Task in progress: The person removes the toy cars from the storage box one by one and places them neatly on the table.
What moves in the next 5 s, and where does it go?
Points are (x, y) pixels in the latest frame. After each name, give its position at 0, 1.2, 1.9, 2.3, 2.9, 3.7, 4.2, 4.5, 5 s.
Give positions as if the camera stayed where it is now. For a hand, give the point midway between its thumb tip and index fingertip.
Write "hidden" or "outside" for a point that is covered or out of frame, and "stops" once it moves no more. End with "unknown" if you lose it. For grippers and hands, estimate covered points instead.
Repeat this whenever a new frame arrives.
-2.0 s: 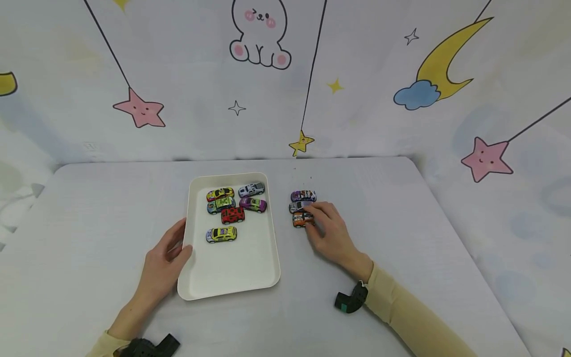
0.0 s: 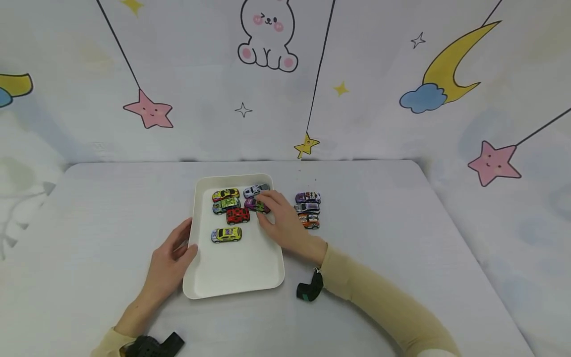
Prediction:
purple and green toy car: (257, 205) (254, 204) (253, 204) (253, 204) (252, 203) (253, 203) (262, 206) (275, 204) (307, 199)
right hand: (257, 207) (254, 204) (253, 203) (253, 203) (251, 203) (253, 203) (264, 207) (277, 204) (310, 199)

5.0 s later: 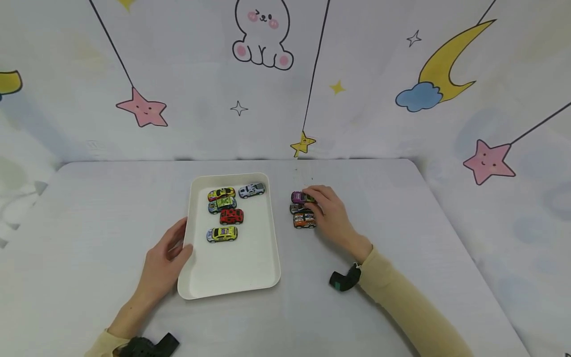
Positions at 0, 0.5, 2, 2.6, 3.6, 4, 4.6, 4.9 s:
purple and green toy car: (303, 198) (323, 195) (328, 196) stops
right hand: (306, 198) (325, 193) (335, 194) (330, 195) (321, 196) (282, 208) (255, 205) (254, 194)

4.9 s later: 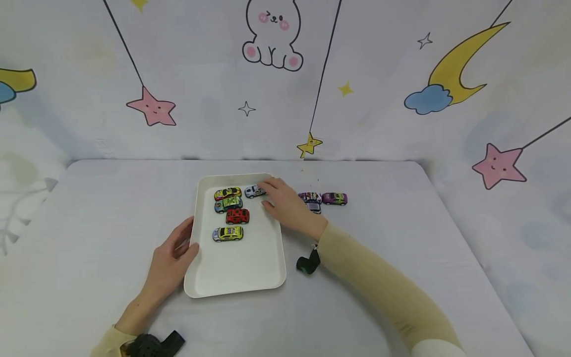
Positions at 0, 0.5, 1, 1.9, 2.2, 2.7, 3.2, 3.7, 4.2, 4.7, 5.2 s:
white and pale blue toy car: (255, 190) (255, 191) (254, 192) (255, 194) (254, 194) (254, 194) (252, 192) (261, 197) (291, 203) (315, 203) (336, 204)
right hand: (261, 194) (259, 189) (259, 190) (260, 190) (260, 190) (260, 191) (260, 189) (268, 198) (297, 203) (322, 204) (341, 204)

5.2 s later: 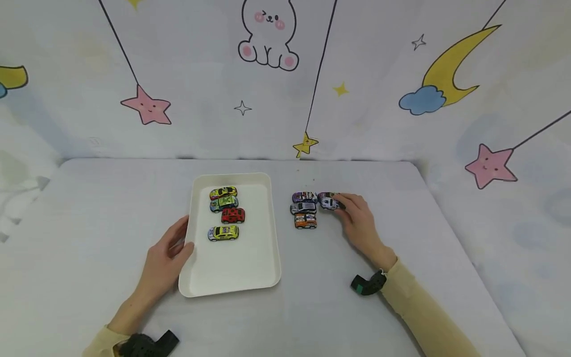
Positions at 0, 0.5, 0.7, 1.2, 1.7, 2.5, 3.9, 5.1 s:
yellow toy car with pale blue hood: (223, 232) (223, 232) (223, 232) (223, 232) (223, 232) (223, 232) (221, 233) (234, 245)
right hand: (336, 203) (336, 207) (336, 208) (336, 208) (336, 205) (300, 212) (228, 236) (243, 246)

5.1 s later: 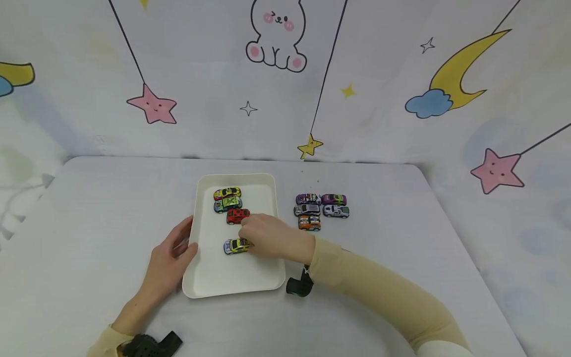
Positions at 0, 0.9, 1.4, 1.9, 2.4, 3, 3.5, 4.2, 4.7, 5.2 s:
yellow toy car with pale blue hood: (238, 246) (249, 240) (283, 231) (315, 227) (334, 223) stops
right hand: (248, 247) (257, 243) (290, 234) (324, 229) (341, 225) stops

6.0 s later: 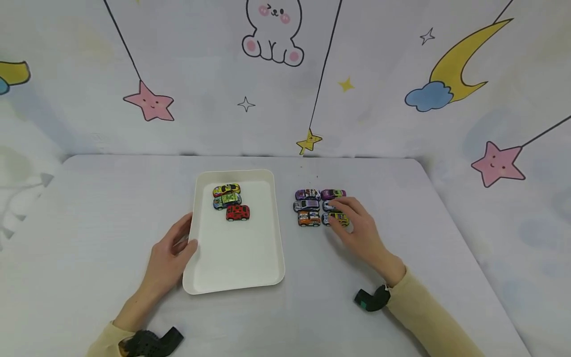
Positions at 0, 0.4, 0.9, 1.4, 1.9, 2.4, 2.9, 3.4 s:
red toy car: (238, 212) (238, 212) (238, 212) (235, 213) (238, 215) (243, 225) (248, 235) (250, 238)
right hand: (330, 213) (276, 220) (241, 211) (237, 216) (243, 219) (249, 227) (254, 236) (253, 240)

